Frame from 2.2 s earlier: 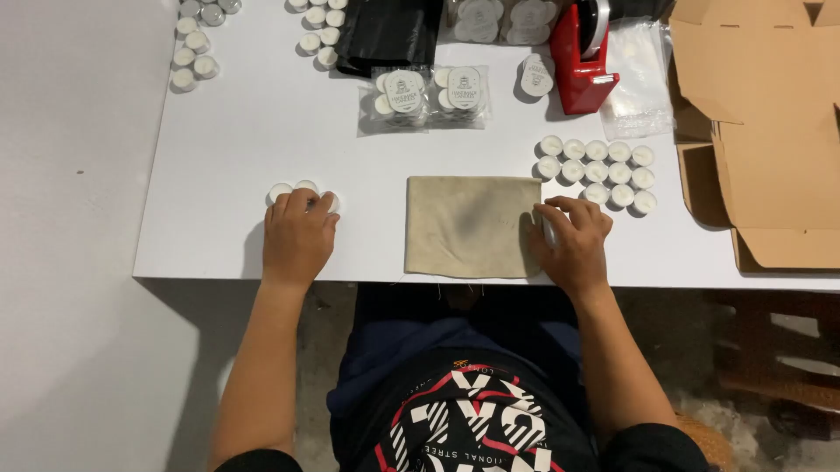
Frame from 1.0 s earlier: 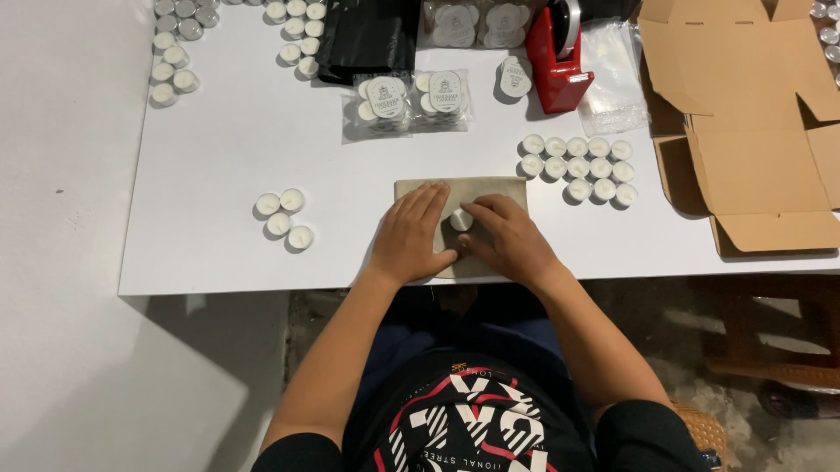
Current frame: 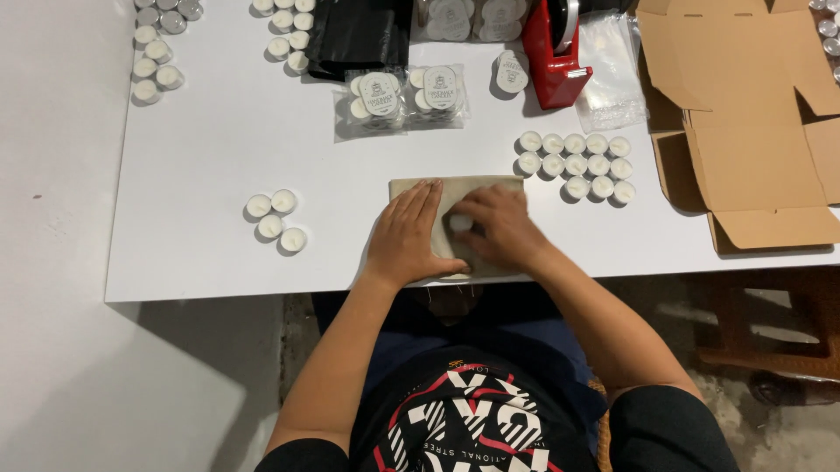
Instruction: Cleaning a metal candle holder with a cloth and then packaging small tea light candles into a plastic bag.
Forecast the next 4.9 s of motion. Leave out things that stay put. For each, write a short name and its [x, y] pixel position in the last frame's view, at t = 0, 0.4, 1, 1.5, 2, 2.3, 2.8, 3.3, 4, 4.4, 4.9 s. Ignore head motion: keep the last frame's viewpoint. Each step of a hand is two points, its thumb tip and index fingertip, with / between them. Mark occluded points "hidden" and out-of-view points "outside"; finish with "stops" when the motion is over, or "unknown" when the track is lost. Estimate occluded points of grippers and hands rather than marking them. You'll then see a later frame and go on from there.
white tea light candle in metal cup: [461, 223] [459, 220] [448, 241] [469, 210] [477, 192] [481, 192] [477, 196] [443, 243] [463, 213] [455, 218] [442, 239]
left hand: [468, 272]/[439, 185] [465, 272]/[439, 184] [454, 270]/[439, 184] [467, 275]/[439, 184] [467, 275]/[439, 184] [467, 277]/[440, 184] [467, 276]/[439, 184] [448, 260]/[438, 182] [465, 275]/[439, 183] [461, 274]/[439, 182] [445, 267]/[438, 184]
right hand: [460, 237]/[453, 211] [463, 232]/[455, 206] [448, 253]/[439, 233] [469, 226]/[464, 198] [475, 206]/[470, 184] [478, 203]/[479, 182] [476, 205]/[468, 186] [447, 248]/[431, 238] [467, 220]/[454, 211] [460, 225]/[446, 221] [443, 249]/[432, 243]

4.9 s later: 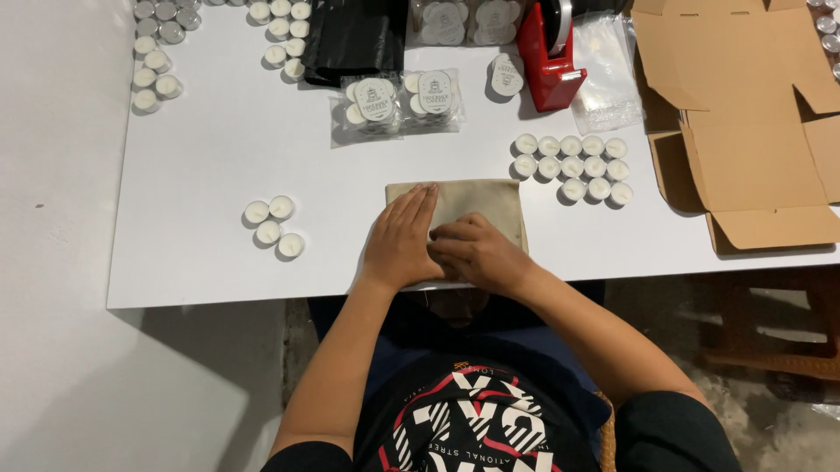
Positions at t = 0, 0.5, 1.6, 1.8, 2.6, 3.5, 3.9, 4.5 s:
white tea light candle in metal cup: [440, 244] [458, 213] [447, 233] [460, 207] [447, 228] [452, 222] [469, 204] [445, 243]
left hand: [443, 272]/[435, 189] [461, 279]/[436, 188] [449, 277]/[435, 188] [463, 280]/[436, 187] [449, 268]/[437, 185] [458, 278]/[434, 189] [465, 280]/[434, 188] [442, 261]/[434, 188]
right hand: [441, 254]/[430, 248] [465, 222]/[453, 208] [448, 237]/[438, 229] [458, 214]/[451, 206] [443, 238]/[437, 227] [451, 230]/[444, 219] [471, 212]/[463, 196] [443, 247]/[435, 237]

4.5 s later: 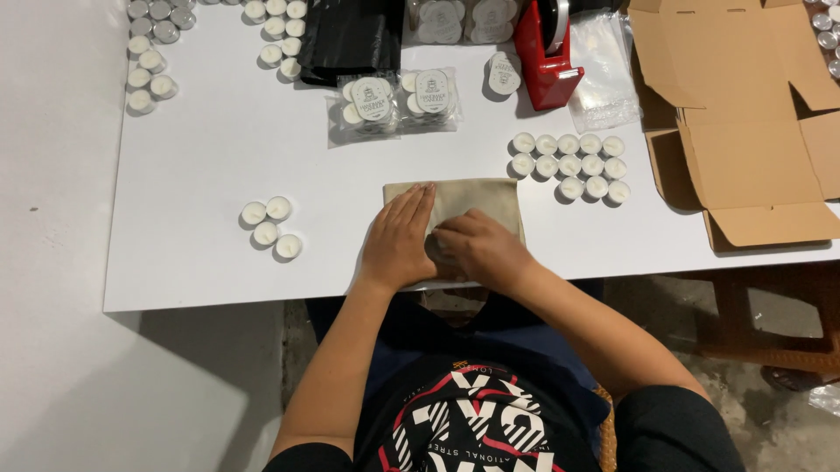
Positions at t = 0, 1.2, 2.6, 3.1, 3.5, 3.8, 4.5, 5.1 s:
white tea light candle in metal cup: [444, 243] [458, 214] [451, 221] [448, 213] [456, 210] [455, 214] [453, 221] [452, 221]
left hand: [441, 261]/[432, 188] [463, 282]/[432, 188] stops
right hand: [441, 247]/[433, 237] [455, 224]/[453, 203] [449, 235]/[448, 207] [447, 223]/[447, 203] [454, 212]/[449, 198] [450, 225]/[453, 202] [447, 229]/[451, 210] [448, 230]/[451, 212]

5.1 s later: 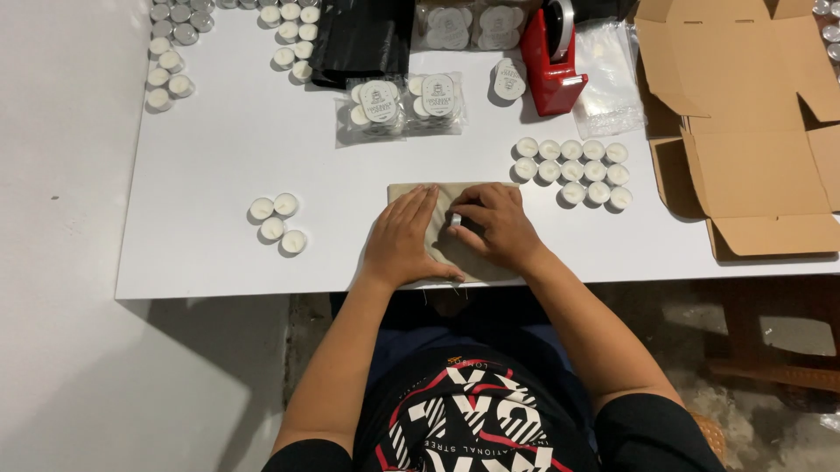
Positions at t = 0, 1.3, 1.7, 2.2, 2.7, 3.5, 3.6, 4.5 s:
white tea light candle in metal cup: [455, 220] [457, 220] [452, 233] [452, 225] [456, 222] [510, 195] [540, 194] [549, 193]
left hand: [462, 280]/[436, 189] [463, 282]/[436, 189] [461, 282]/[435, 188] [459, 269]/[435, 189] [461, 268]/[436, 188] [465, 271]/[433, 190] [465, 272]/[433, 190] [316, 255]/[303, 238]
right hand: [451, 229]/[454, 212] [455, 215]/[451, 203] [446, 248]/[452, 223] [443, 237]/[446, 215] [450, 232]/[449, 212] [505, 203]/[504, 183] [537, 200]/[542, 187] [529, 209]/[532, 200]

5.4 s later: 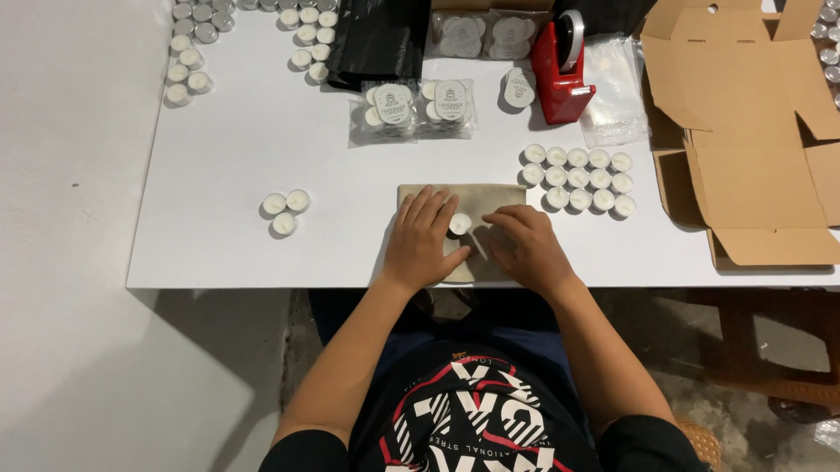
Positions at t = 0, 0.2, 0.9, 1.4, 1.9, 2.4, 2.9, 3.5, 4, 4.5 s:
white tea light candle in metal cup: [459, 224] [459, 224] [460, 229] [465, 202] [453, 244] [464, 213] [469, 197] [461, 211] [459, 209] [457, 219]
left hand: [470, 249]/[454, 198] [456, 256]/[448, 194] [466, 273]/[447, 193] [480, 278]/[445, 191] [462, 259]/[444, 191] [477, 277]/[443, 192] stops
right hand: [490, 238]/[485, 219] [465, 235]/[460, 211] [460, 241]/[458, 219] [462, 212]/[466, 192] [447, 256]/[446, 236] [462, 227]/[462, 202] [468, 211]/[470, 188] [463, 226]/[464, 198] [465, 213]/[461, 202] [453, 227]/[455, 199]

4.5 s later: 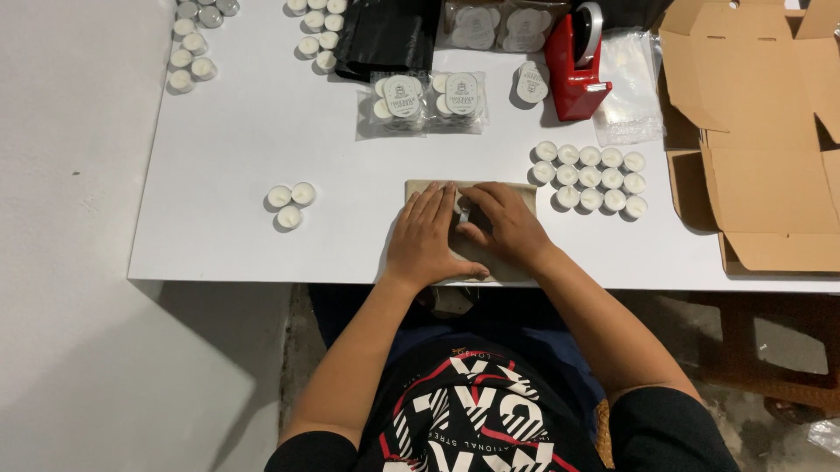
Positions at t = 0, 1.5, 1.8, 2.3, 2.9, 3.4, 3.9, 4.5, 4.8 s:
white tea light candle in metal cup: [465, 215] [466, 228] [468, 225] [464, 222] [461, 223] [470, 216] [470, 221] [527, 207] [545, 196]
right hand: [460, 224]/[463, 195] [459, 230]/[469, 221] [466, 218]/[466, 212] [458, 230]/[464, 214] [459, 226]/[459, 219] [462, 225]/[462, 204] [465, 232]/[461, 213] [530, 223]/[530, 189] [541, 205]/[546, 194]

